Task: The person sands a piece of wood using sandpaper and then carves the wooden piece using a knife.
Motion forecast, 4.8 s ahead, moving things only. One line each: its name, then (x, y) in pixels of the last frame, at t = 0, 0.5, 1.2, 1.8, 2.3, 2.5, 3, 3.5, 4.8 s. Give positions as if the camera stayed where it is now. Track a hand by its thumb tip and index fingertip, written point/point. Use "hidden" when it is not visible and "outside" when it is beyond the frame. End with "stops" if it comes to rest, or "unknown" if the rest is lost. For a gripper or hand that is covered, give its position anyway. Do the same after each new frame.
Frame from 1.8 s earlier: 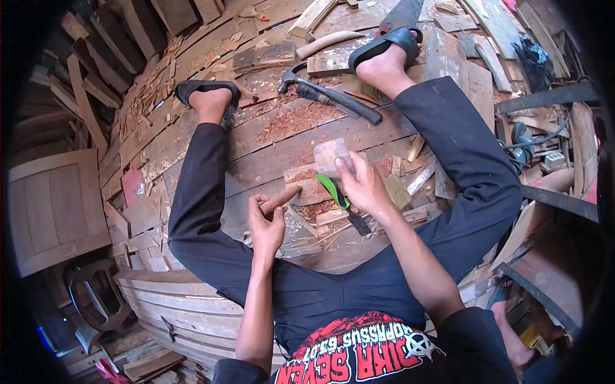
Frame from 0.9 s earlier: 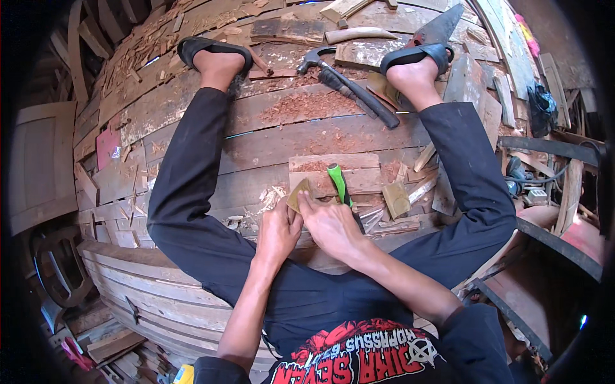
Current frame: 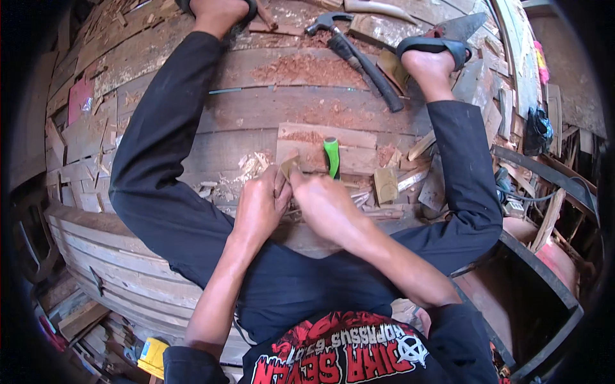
tapered wooden piece: (280, 182) (285, 181) (286, 178) (279, 179) (277, 171) (278, 167) (278, 169) (271, 173) (270, 184)
sheet of sandpaper: (289, 167) (288, 155) (292, 153) (283, 150) (282, 147) (289, 145) (283, 149) (275, 154) (276, 161)
left hand: (287, 182)/(280, 175) (289, 186)/(283, 179) (290, 183)/(284, 176) (288, 178)/(280, 174) (281, 170)/(280, 169) (273, 167)/(279, 175) (267, 163)/(276, 177) (260, 164)/(275, 170) (257, 166)/(267, 181)
right hand: (311, 195)/(302, 170) (314, 179)/(304, 163) (314, 174)/(302, 159) (310, 175)/(299, 165) (300, 168)/(293, 159) (298, 169)/(288, 156) (286, 158)/(280, 149) (282, 170)/(276, 158) (284, 171)/(281, 170)

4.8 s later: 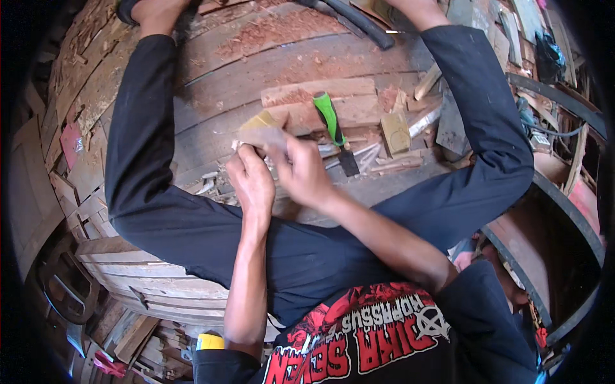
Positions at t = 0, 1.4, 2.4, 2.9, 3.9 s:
tapered wooden piece: (264, 156) (272, 140) (305, 117) (329, 113) (279, 119)
sheet of sandpaper: (261, 132) (272, 102) (279, 94) (267, 117) (248, 136)
left hand: (245, 142)/(262, 154) (253, 145)/(267, 158) (331, 179)/(303, 136) (279, 146)/(255, 139) (261, 146)/(243, 104)
right hand: (272, 140)/(271, 139) (291, 111)/(289, 107) (323, 93)/(305, 95) (311, 114)/(302, 95) (282, 137)/(268, 98)

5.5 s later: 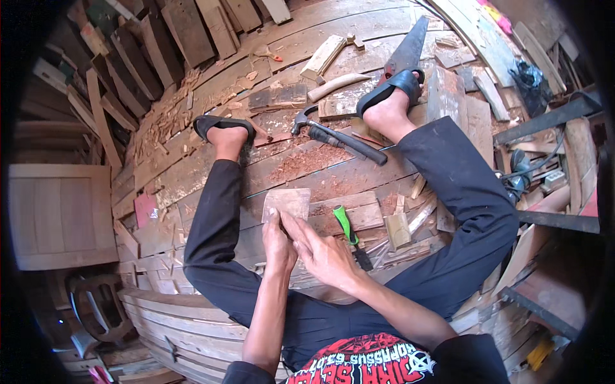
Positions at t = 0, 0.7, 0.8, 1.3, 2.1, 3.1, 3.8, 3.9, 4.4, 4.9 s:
tapered wooden piece: (292, 228) (307, 231) (313, 225) (327, 215) (332, 203) (341, 210) (335, 209) (326, 229) (327, 227) (324, 222)
sheet of sandpaper: (286, 204) (301, 213) (303, 212) (313, 207) (305, 215) (311, 215) (313, 215) (308, 216) (306, 212) (305, 204)
left hand: (276, 211)/(289, 205) (298, 216)/(310, 212) (297, 216)/(309, 213) (315, 212)/(324, 209) (312, 207)/(325, 217) (318, 214)/(328, 222) (319, 212)/(331, 223) (318, 214)/(331, 224) (312, 210)/(327, 223) (311, 211)/(326, 223)
right hand: (301, 242)/(303, 214) (311, 240)/(308, 214) (311, 235)/(308, 211) (325, 223)/(325, 201) (331, 213)/(333, 193) (335, 222)/(339, 202) (330, 219)/(329, 197) (329, 226)/(327, 203) (325, 223)/(326, 203) (324, 228)/(325, 205)

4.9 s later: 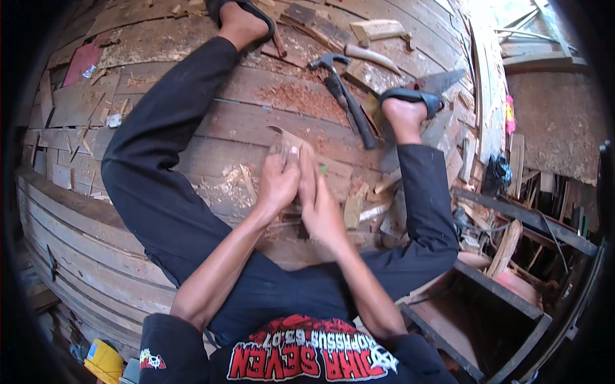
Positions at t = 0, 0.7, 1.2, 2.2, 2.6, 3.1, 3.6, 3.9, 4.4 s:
tapered wooden piece: (307, 175) (310, 182) (310, 176) (309, 168) (308, 178) (304, 188) (340, 182) (343, 188) (344, 191)
sheet of sandpaper: (289, 144) (288, 153) (286, 149) (281, 154) (284, 156) (269, 126) (275, 168) (272, 173) (287, 169)
left hand: (295, 155)/(300, 175) (302, 161)/(308, 175) (297, 159)/(305, 168) (288, 158)/(301, 167) (294, 161)/(304, 170) (275, 132)/(285, 139) (290, 170)/(287, 177) (286, 172)/(287, 170) (296, 169)/(292, 174)
right hand: (307, 181)/(314, 157) (312, 185)/(323, 158) (310, 183)/(323, 156) (302, 185)/(319, 157) (311, 184)/(329, 159) (312, 192)/(320, 173) (341, 198)/(325, 190) (357, 196)/(337, 180) (331, 199)/(343, 178)

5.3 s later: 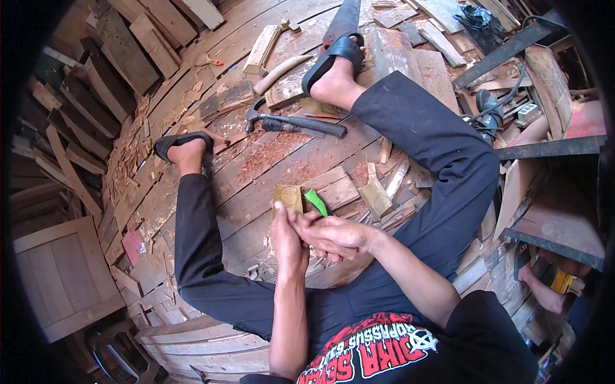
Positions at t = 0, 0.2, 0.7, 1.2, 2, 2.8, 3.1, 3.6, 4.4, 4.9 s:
tapered wooden piece: (312, 233) (309, 238) (312, 228) (335, 237) (308, 242) (269, 211) (276, 230) (292, 230) (298, 219) (295, 222)
sheet of sandpaper: (287, 199) (289, 201) (289, 201) (289, 201) (289, 201) (289, 201) (289, 201) (287, 155) (304, 164) (304, 164)
green-handled carving knife (chisel): (316, 203) (316, 203) (316, 203) (316, 203) (316, 203) (341, 194) (341, 206) (313, 182) (252, 229) (246, 238)
left hand: (278, 202)/(296, 215) (257, 211)/(268, 225) (308, 228)/(310, 225) (319, 232)/(344, 251) (302, 242)/(313, 238) (266, 212)/(280, 206) (269, 234)/(285, 225) (290, 231)/(299, 232) (296, 218)/(305, 225) (295, 221)/(302, 230)
right hand: (310, 224)/(304, 240) (315, 238)/(310, 237) (319, 212)/(319, 209) (339, 182)/(322, 201) (331, 186)/(334, 181) (333, 178)/(341, 177) (319, 193)/(328, 194) (305, 156)/(320, 168) (288, 215)/(309, 218) (282, 230)/(304, 230)

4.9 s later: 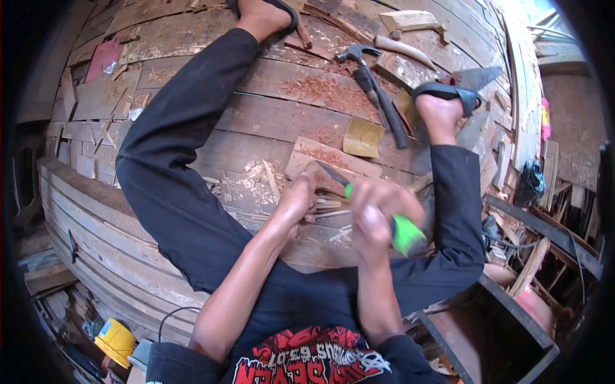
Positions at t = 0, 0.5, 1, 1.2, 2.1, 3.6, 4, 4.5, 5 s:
tapered wooden piece: (309, 177) (311, 177) (315, 175) (316, 175) (319, 172) (327, 174) (320, 174) (320, 177) (325, 175)
green-handled carving knife (chisel): (373, 207) (351, 187) (359, 186) (367, 186) (345, 182) (344, 203) (310, 188) (330, 192) (342, 190)
left hand: (308, 175)/(312, 192) (312, 173)/(320, 190) (311, 170)/(318, 190) (316, 170)/(321, 190) (322, 174)/(331, 190) (335, 187)/(328, 184) (338, 186)/(336, 192) (332, 191)/(323, 173) (332, 197)/(323, 177)
right hand: (364, 208)/(375, 222) (362, 186)/(371, 200) (372, 186)/(380, 198) (381, 186)/(387, 197) (361, 189)/(371, 200) (366, 188)/(378, 198) (352, 167)/(365, 180) (354, 180)/(369, 190) (356, 178)/(365, 187)

